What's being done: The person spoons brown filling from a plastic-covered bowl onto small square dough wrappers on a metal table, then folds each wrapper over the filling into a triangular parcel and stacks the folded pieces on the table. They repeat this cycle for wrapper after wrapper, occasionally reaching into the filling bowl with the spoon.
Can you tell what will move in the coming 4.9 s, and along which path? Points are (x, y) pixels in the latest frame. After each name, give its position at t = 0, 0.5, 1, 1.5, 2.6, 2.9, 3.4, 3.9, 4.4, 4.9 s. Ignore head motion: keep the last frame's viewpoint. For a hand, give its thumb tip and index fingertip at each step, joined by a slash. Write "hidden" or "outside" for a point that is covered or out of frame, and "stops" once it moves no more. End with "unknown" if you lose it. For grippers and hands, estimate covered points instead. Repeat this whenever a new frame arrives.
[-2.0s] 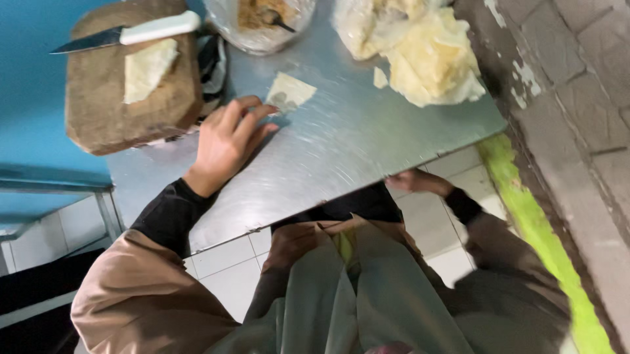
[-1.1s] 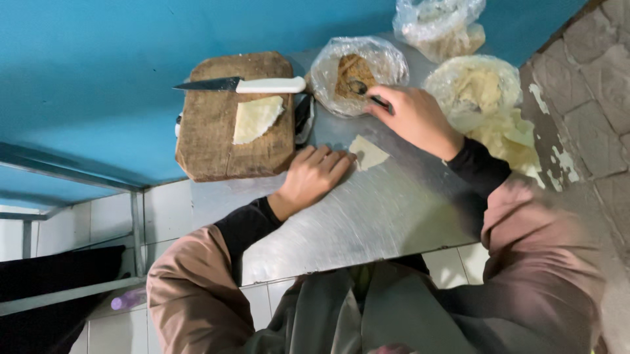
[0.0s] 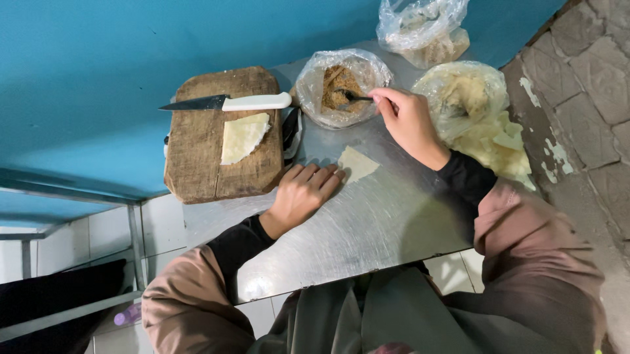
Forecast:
small dark spoon: (360, 97) (359, 100) (358, 99) (356, 100) (371, 158) (368, 161) (371, 159) (377, 159) (382, 148) (364, 99)
right hand: (379, 99)/(372, 93) (377, 101)/(370, 92) (382, 103)/(368, 93) (377, 99)/(370, 95) (403, 165)/(389, 156) (402, 168)/(386, 160) (407, 165)/(392, 157) (415, 163)/(398, 155) (416, 152)/(402, 144) (380, 107)/(372, 100)

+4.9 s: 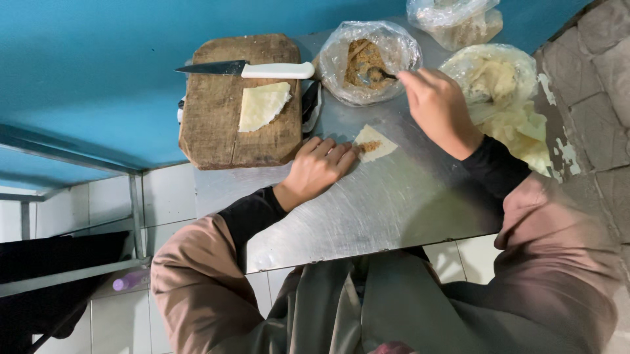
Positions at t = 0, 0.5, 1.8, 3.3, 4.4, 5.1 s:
small dark spoon: (389, 76) (394, 75) (388, 136) (389, 131) (384, 79) (384, 79)
left hand: (345, 156)/(351, 147) (343, 157)/(353, 146) (349, 156)/(352, 147) (346, 158)/(350, 149) (362, 155)/(374, 138) (360, 158)/(366, 141)
right hand: (408, 84)/(401, 75) (419, 76)/(411, 73) (425, 141)/(411, 133) (424, 134)/(415, 126) (403, 130)/(406, 120) (393, 143)/(393, 135)

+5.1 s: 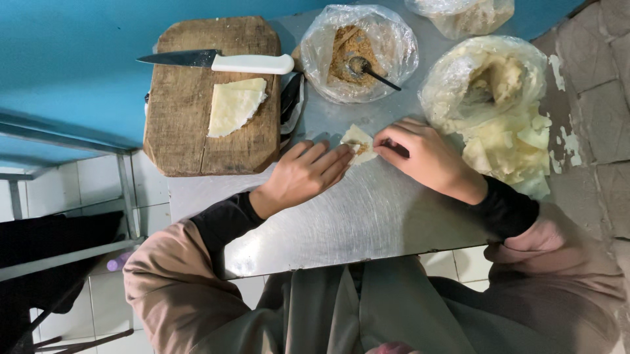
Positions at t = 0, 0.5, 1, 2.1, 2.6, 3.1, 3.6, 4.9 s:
left hand: (341, 167)/(349, 149) (338, 169)/(348, 151) (339, 166)/(351, 146) (353, 167)/(348, 152) (350, 158)/(347, 146) (348, 162)/(345, 148) (346, 149)/(337, 143) (345, 152)/(344, 136)
right hand: (378, 152)/(379, 143) (372, 157)/(362, 149) (378, 161)/(362, 153) (369, 154)/(371, 146) (369, 152)/(369, 145) (367, 156)/(369, 145) (365, 145)/(370, 138) (360, 145)/(357, 135)

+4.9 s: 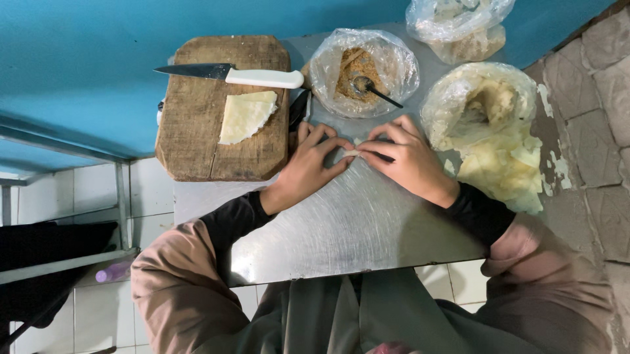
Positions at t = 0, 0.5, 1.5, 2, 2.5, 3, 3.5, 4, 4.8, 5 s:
thin dough wrapper: (352, 151) (354, 149) (357, 143) (362, 136) (361, 129) (362, 145) (442, 248) (431, 252) hidden hidden
left hand: (350, 163)/(349, 148) (349, 156)/(350, 145) (350, 154)/(355, 139) (347, 155)/(353, 134) (351, 166)/(350, 149) (357, 184)/(353, 177) (363, 193)/(358, 193) stops
right hand: (365, 157)/(362, 147) (366, 154)/(361, 144) (366, 149)/(365, 137) (367, 150)/(364, 132) (368, 142)/(366, 123) (371, 151)/(372, 140) (457, 260)/(458, 247) (433, 245)/(423, 240) (432, 204)/(427, 190) (423, 212)/(420, 196)

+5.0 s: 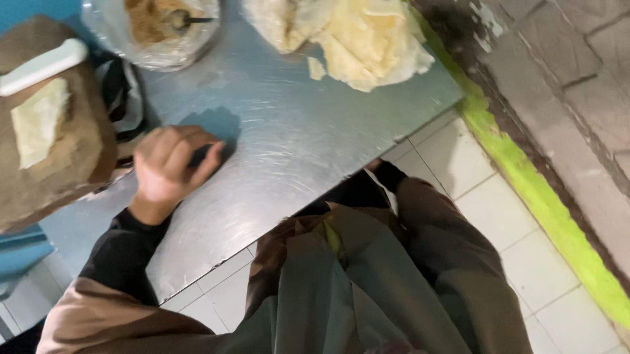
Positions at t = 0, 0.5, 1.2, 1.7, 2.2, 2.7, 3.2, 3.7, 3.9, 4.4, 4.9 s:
stack of dough wrappers: (39, 120) (39, 120) (43, 124) (55, 120) (71, 80) (206, 141) (209, 133) (217, 137) (209, 134) (228, 142) (199, 130)
left hand: (219, 141)/(205, 142) (206, 157)/(196, 154) (213, 170)/(203, 159) (230, 183)/(228, 168) (127, 167)/(172, 140) (154, 143)/(191, 125) (156, 138)/(185, 118) (166, 137)/(194, 119) (148, 140)/(159, 102) (186, 149)/(209, 133) (150, 137)/(178, 123)
right hand: (335, 130)/(329, 115) (387, 224)/(384, 221) (37, 144)/outside (33, 122)/(1, 123) (22, 90)/(16, 70) (203, 184)/(179, 147) (181, 133)/(149, 114) (186, 127)/(176, 116) (185, 124)/(175, 116) (192, 117)/(186, 103) (191, 112)/(173, 103)

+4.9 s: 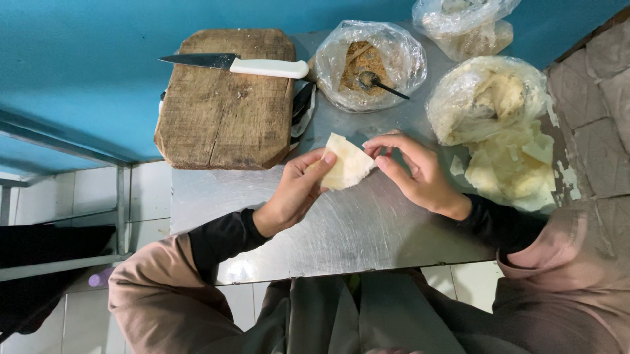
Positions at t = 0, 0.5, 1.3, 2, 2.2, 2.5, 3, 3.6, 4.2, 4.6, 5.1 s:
stack of dough wrappers: (345, 164) (347, 170) (346, 171) (345, 173) (340, 174) (335, 176) (336, 172) (348, 176) (328, 158) (326, 157) (320, 150)
thin dough wrapper: hidden hidden hidden hidden (345, 163) (350, 165) (358, 172) (389, 121) (365, 139) (366, 144) (367, 145)
left hand: (328, 158)/(346, 156) (341, 173)/(353, 161) (334, 161)/(352, 162) (353, 194)/(353, 172) (346, 187)/(350, 167) (347, 199)/(348, 159) (349, 193)/(346, 152) (349, 199)/(352, 155) (317, 162)/(326, 144) (313, 152)/(324, 146) (306, 146)/(314, 140)
right hand: (379, 161)/(370, 148) (368, 172)/(365, 162) (372, 177)/(367, 171) (359, 170)/(354, 160) (364, 174)/(360, 165) (357, 177)/(352, 169) (359, 183)/(351, 174) (401, 113)/(398, 104) (379, 154)/(376, 150) (385, 156)/(378, 151) (387, 160)/(379, 140)

